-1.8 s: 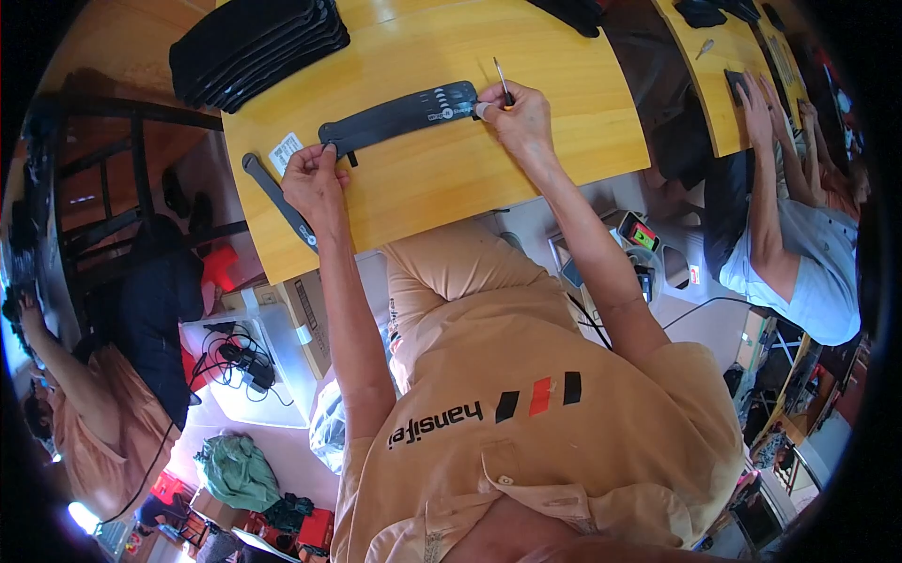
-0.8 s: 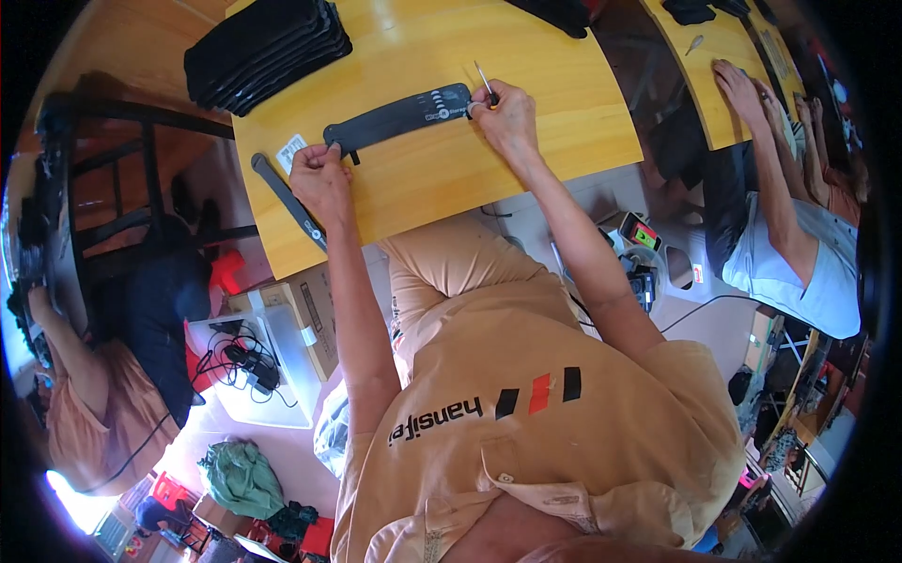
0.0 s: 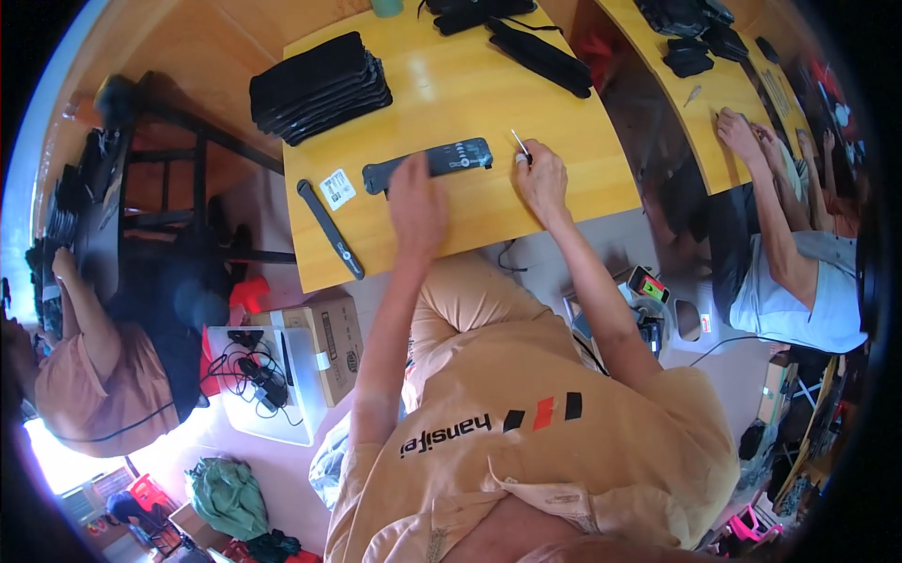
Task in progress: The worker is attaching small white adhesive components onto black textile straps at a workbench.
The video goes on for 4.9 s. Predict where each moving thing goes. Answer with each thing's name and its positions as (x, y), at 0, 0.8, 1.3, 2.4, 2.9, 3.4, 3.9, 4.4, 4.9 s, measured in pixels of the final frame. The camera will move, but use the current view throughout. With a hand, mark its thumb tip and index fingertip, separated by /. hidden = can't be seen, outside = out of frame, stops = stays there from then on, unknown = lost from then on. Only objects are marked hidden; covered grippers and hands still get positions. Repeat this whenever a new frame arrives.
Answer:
small orange-handled screwdriver: (526, 152) (540, 149) (541, 148) (533, 149) (537, 145) (544, 141) (432, 263) hidden hidden
bundle of black straps: (328, 228) (328, 228) (328, 228) (328, 228) (328, 228) (320, 239) (330, 248) (318, 253) (308, 258)
left hand: (437, 183)/(416, 159) (505, 240)/(548, 189) (395, 351)/(511, 245) (335, 184)/(355, 136) (315, 262)/(308, 258) (334, 245)/(323, 252) (355, 242)/(361, 234) (358, 255)/(364, 240) (362, 255)/(363, 242)
right hand: (524, 154)/(526, 151) (530, 153)/(530, 154) (533, 147)/(534, 147) (526, 152)/(528, 153) (528, 149)/(528, 149) (530, 148)/(530, 145) (406, 278)/(382, 263) (430, 259)/(402, 237) (450, 275)/(392, 249)

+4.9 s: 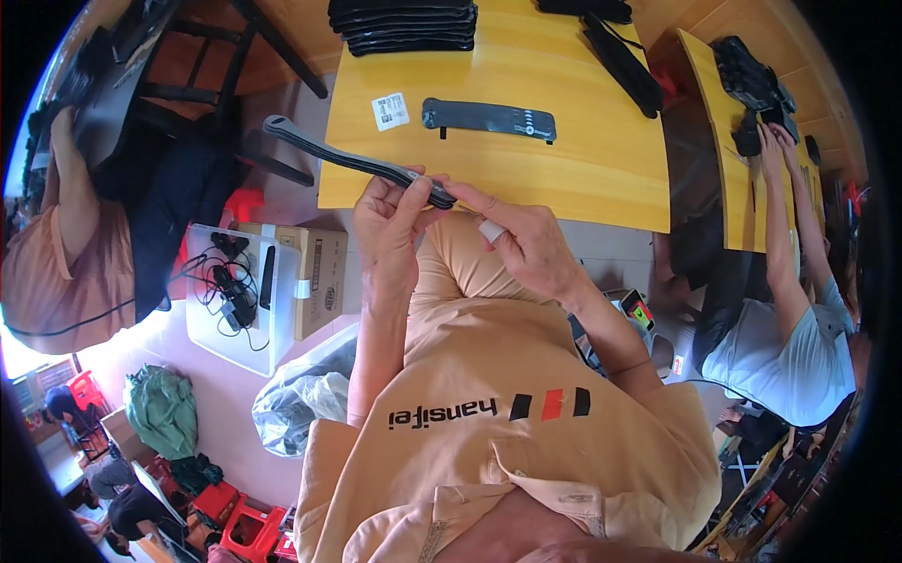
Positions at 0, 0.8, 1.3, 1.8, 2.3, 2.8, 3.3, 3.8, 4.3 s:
small orange-handled screwdriver: hidden hidden hidden hidden hidden hidden (511, 277) (516, 219) hidden
bundle of black straps: (359, 163) (343, 176) (347, 181) (359, 169) (350, 164) (369, 154) (357, 152) (378, 154) (432, 170)
left hand: (418, 180)/(420, 168) (437, 186)/(420, 171) (441, 186)/(441, 179) (443, 190)/(449, 193) (433, 197)/(439, 216) (438, 193)/(440, 217) (431, 189)/(436, 213) (430, 195)/(436, 226) (458, 251)/(451, 278)
right hand: (500, 230)/(456, 183) (503, 221)/(460, 184) (488, 218)/(457, 180) (498, 224)/(458, 185) (484, 228)/(451, 188) (495, 232)/(454, 189) (473, 227)/(441, 185) (488, 189)/(472, 186) (469, 275)/(471, 258)

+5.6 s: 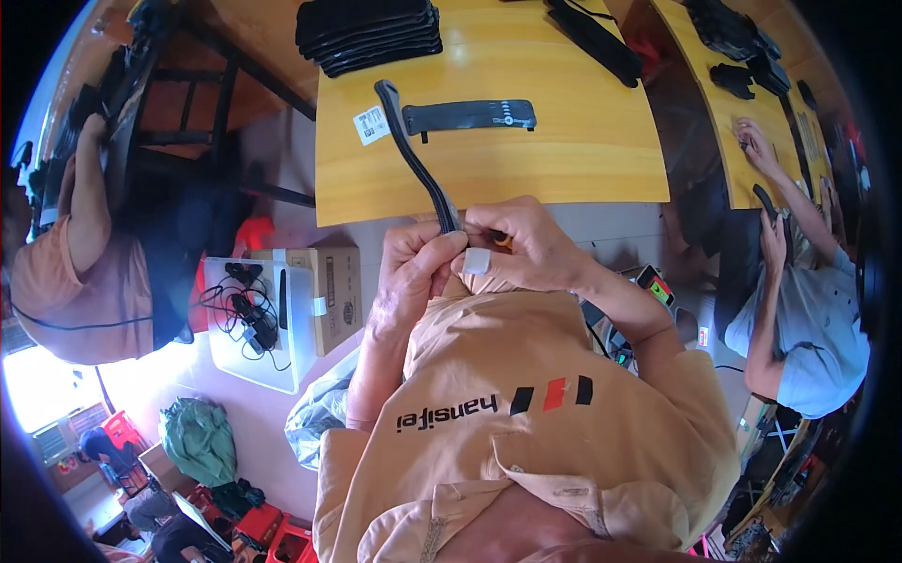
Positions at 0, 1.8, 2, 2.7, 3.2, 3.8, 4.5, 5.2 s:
small orange-handled screwdriver: (500, 238) (641, 236) (739, 202) (680, 176) (664, 177) (570, 203) (578, 173) (563, 126)
bundle of black straps: (416, 166) (394, 298) (302, 295) (349, 161) stops
black strap with white logo: hidden (562, 207) (736, 59) (570, 100) (562, 169) (442, 208) (467, 173) (472, 131)
left hand: (454, 233)/(457, 262) (339, 328)/(335, 344) (279, 329)/(285, 355) (359, 181)/(374, 216) (336, 198)/(345, 230) (465, 196)/(489, 190) (403, 176)/(406, 166) (408, 133)/(405, 134)
right hand: (463, 261)/(481, 249) (645, 154)/(634, 171) (775, 153)/(762, 164) (663, 168)/(665, 164) (638, 170)/(635, 156) (537, 215)/(528, 195) (553, 170)/(549, 167) (535, 129)/(539, 128)

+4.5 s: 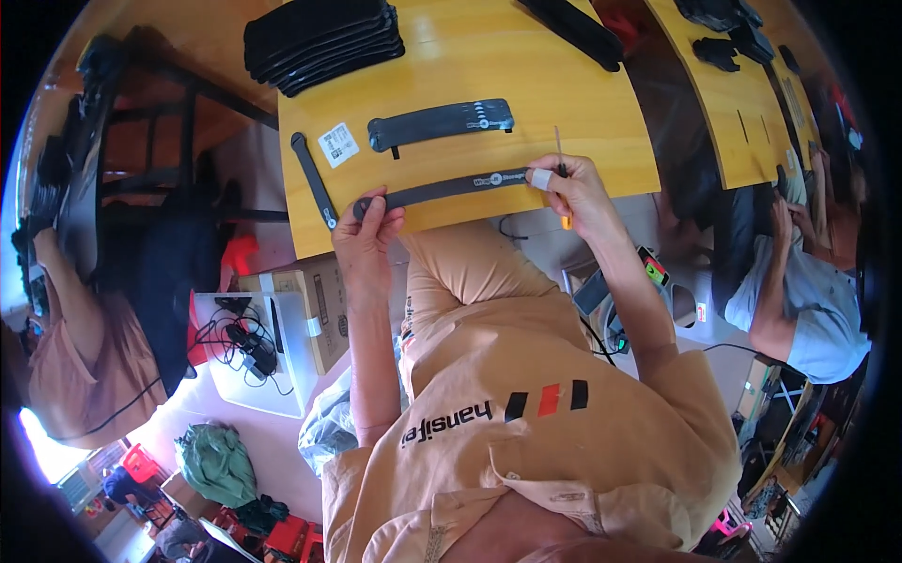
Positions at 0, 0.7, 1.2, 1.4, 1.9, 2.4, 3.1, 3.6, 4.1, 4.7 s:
small orange-handled screwdriver: (562, 176) (542, 122) (537, 121) (537, 121) (537, 121) (535, 120) (534, 118) (533, 118) stops
black strap with white logo: (444, 189) (447, 132) stops
left hand: (376, 200)/(378, 188) (377, 148)/(374, 149) stops
right hand: (535, 175)/(530, 171) (512, 128)/(517, 126) stops

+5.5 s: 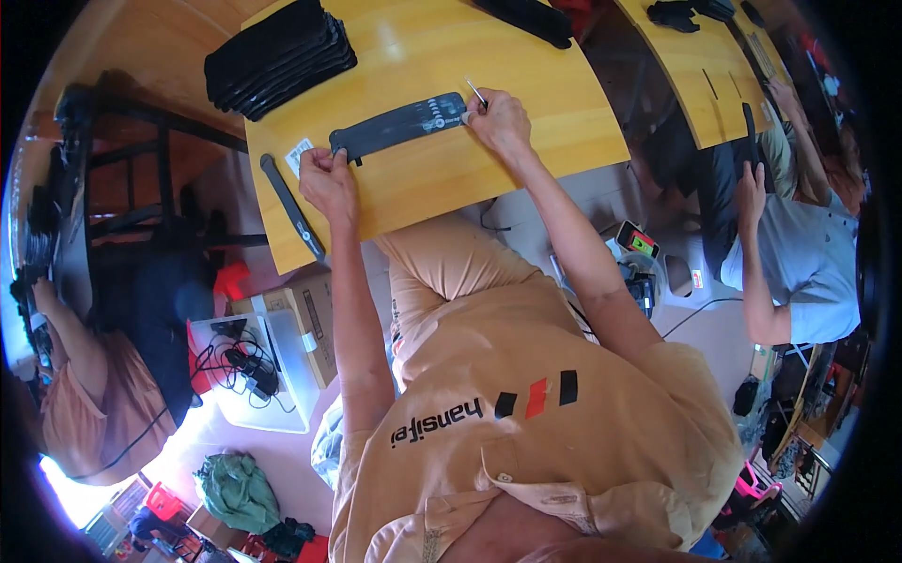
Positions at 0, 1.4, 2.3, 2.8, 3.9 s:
small orange-handled screwdriver: (481, 99) (509, 97) (461, 210) hidden hidden
bundle of black straps: (290, 205) (291, 196) (334, 192) (302, 219) (284, 231)
left hand: (340, 152)/(329, 157) (317, 230)/(291, 227) (375, 202)/(389, 186) (352, 218)/(362, 200) (372, 221)/(359, 207)
right hand: (475, 111)/(476, 110) (489, 104)/(484, 106) (426, 226)/(406, 210) (444, 234)/(402, 196) (462, 232)/(394, 210)

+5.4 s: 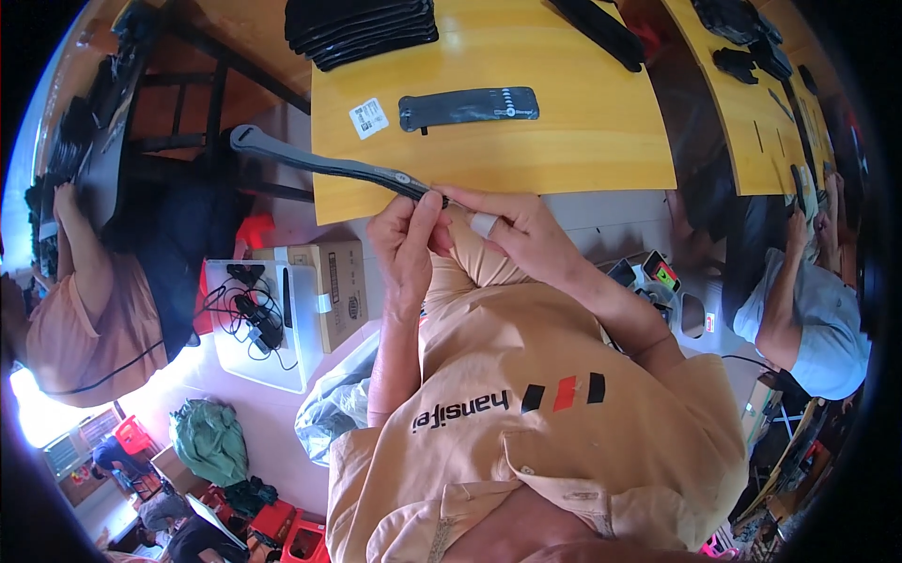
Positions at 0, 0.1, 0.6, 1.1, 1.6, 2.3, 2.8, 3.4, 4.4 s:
small orange-handled screwdriver: hidden hidden hidden (499, 222) (527, 241) (517, 262) (747, 192) hidden (576, 195)
bundle of black straps: (338, 167) (347, 160) (347, 149) (415, 152) (461, 186) (464, 216) (315, 270) (339, 168) (341, 160)
black strap with white logo: hidden hidden hidden hidden hidden hidden (721, 107) (659, 71) (436, 181)
left hand: (431, 193)/(444, 217) (432, 190)/(442, 217) (445, 197)/(448, 229) (463, 220)/(460, 253) (478, 260)/(475, 288) (462, 245)/(456, 290) (289, 320)/(293, 339) (346, 194)/(363, 224) (471, 176)/(493, 168)
right hand: (488, 228)/(442, 182) (497, 218)/(449, 178) (487, 229)/(444, 204) (484, 233)/(470, 225) (507, 259)/(527, 274) (487, 237)/(499, 266) (789, 150)/(778, 172) (676, 154)/(679, 150) (547, 214)/(538, 189)

